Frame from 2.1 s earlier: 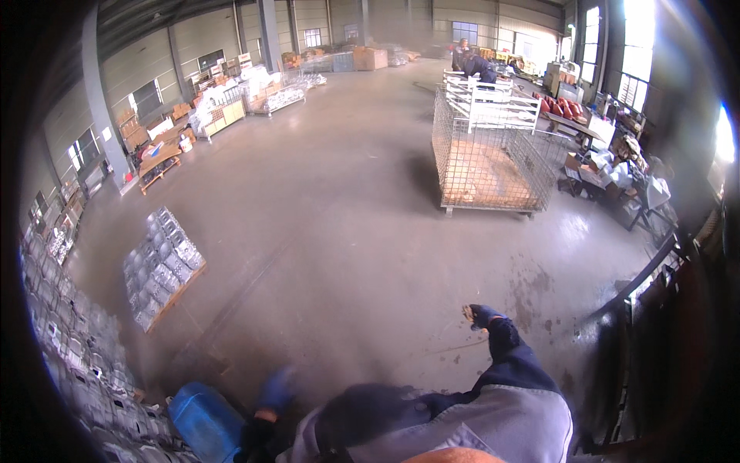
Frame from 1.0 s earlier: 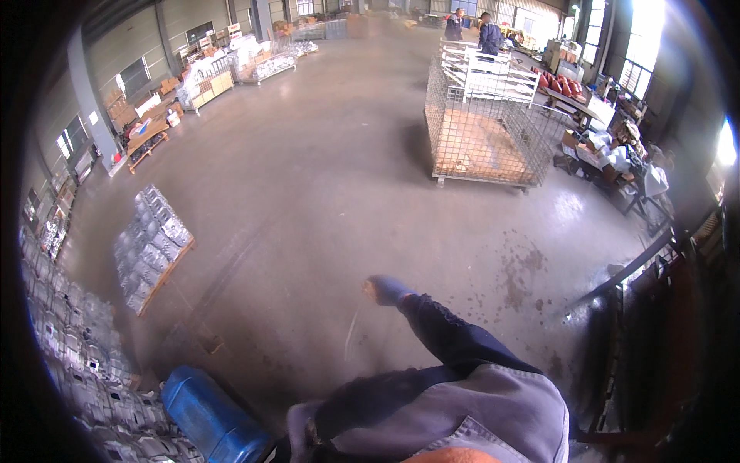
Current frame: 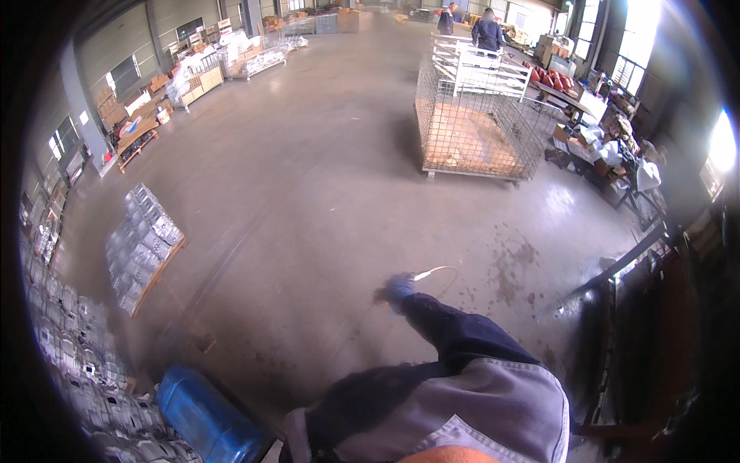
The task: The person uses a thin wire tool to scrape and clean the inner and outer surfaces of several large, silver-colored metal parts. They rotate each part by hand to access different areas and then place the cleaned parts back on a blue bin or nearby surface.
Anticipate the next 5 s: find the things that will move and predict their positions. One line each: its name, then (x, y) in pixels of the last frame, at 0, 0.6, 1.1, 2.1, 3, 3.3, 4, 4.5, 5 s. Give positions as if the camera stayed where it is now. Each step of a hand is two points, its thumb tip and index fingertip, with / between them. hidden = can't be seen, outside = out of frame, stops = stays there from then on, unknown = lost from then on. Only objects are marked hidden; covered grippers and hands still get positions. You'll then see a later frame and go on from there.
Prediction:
thin scraper tool with wooden handle: (382, 295) (443, 298) (410, 319) (266, 364) (251, 400) (275, 381) (285, 359) (300, 353) (325, 344)
silver cast metal housing: hidden hidden hidden hidden hidden hidden outside outside (168, 427)
left hand: (303, 390)/(300, 390) (292, 386)/(291, 387) (282, 391)/(281, 394) (333, 450)/(330, 452) outside (216, 430)/(209, 427) outside outside (182, 445)/(179, 441)
right hand: (381, 298)/(390, 292) (443, 295)/(455, 291) (408, 322)/(422, 310) (277, 376)/(273, 376) (260, 404)/(254, 404) (279, 388)/(277, 384) (296, 364)/(289, 365) (303, 363)/(297, 360) (324, 347)/(321, 349)

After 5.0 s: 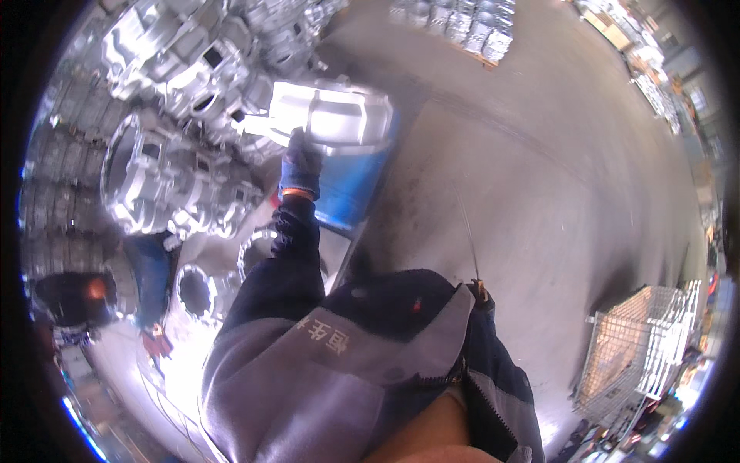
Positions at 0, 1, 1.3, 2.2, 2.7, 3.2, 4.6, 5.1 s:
thin scraper tool with wooden handle: (479, 284) (423, 189) (466, 220) (448, 246) (447, 235) (439, 245) (441, 240) (435, 240)
silver cast metal housing: (324, 118) (342, 163) (344, 160) (344, 146) (337, 152) stops
left hand: (306, 141)/(308, 135) (346, 194)/(338, 171) (355, 200)/(346, 188) (353, 181)/(339, 167) (375, 165)/(355, 158) (357, 174)/(341, 163) (366, 172)/(347, 160) (364, 172)/(347, 161)
right hand: (477, 284)/(470, 277) (421, 206)/(433, 201) (461, 234)/(470, 238) (448, 260)/(444, 254) (443, 248)/(450, 250) (439, 258)/(445, 256) (433, 252)/(428, 244) (430, 260)/(426, 249)

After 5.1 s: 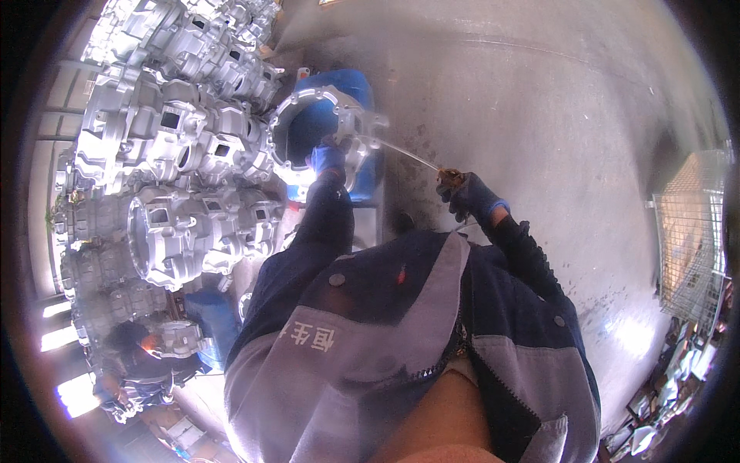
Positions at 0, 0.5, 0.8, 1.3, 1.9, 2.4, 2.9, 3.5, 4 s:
thin scraper tool with wooden handle: (443, 174) (441, 145) (456, 179) (462, 181) (468, 174) (455, 170) (456, 186) (442, 179) (389, 177)
silver cast metal housing: (324, 134) (321, 131) (323, 134) (326, 136) (322, 138) (318, 138) (324, 138) (317, 141) (306, 154)
left hand: (351, 141)/(333, 139) (358, 122)/(340, 129) (341, 146)/(329, 146) (348, 147)/(332, 150) (340, 163)/(326, 158) (332, 150)/(322, 144) (352, 147)/(335, 148) (336, 137)/(327, 137) (315, 250)/(309, 252)
right hand: (446, 195)/(438, 186) (445, 162)/(451, 162) (460, 202)/(450, 193) (460, 206)/(453, 200) (463, 197)/(457, 190) (455, 193)/(451, 188) (453, 200)/(447, 195) (441, 188)/(437, 188) (397, 188)/(407, 174)

